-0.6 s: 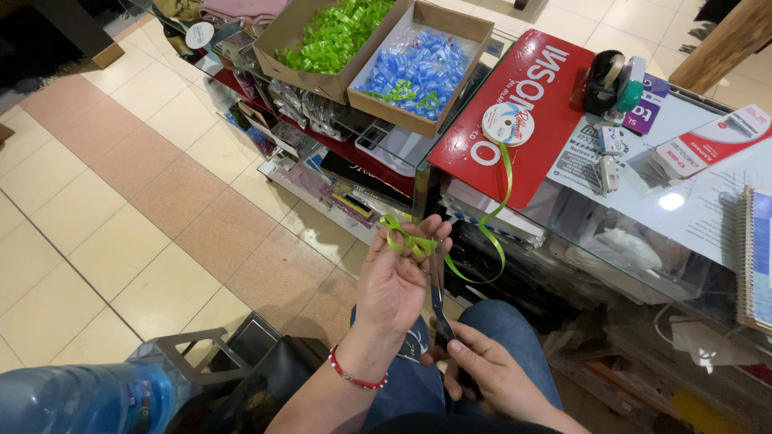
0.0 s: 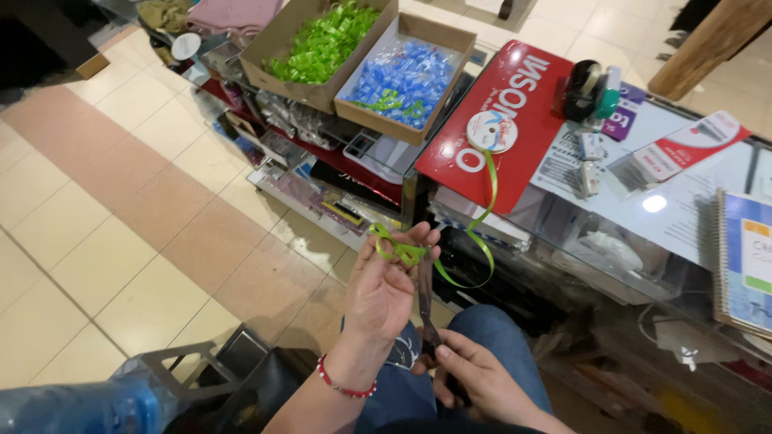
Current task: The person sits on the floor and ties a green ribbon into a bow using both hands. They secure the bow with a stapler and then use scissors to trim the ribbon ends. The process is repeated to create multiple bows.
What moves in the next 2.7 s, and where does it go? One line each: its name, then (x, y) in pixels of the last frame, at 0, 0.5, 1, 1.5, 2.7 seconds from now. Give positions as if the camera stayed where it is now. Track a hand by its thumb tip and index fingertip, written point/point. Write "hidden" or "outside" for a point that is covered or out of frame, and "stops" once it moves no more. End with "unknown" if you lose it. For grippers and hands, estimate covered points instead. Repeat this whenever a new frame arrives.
green ribbon bow: (397, 248) (400, 248) (408, 252) (449, 271) (475, 295)
black-handled scissors: (428, 328) (435, 324) (664, 246) (671, 248) (675, 253)
left hand: (389, 240)/(411, 238) (394, 236)/(414, 236) (408, 247)/(420, 245) (445, 264)/(457, 260) (469, 306)/(471, 289)
right hand: (438, 346)/(417, 340) (443, 349)/(425, 340) (656, 282)/(668, 270) (675, 275)/(689, 281) (489, 300)/(494, 294)

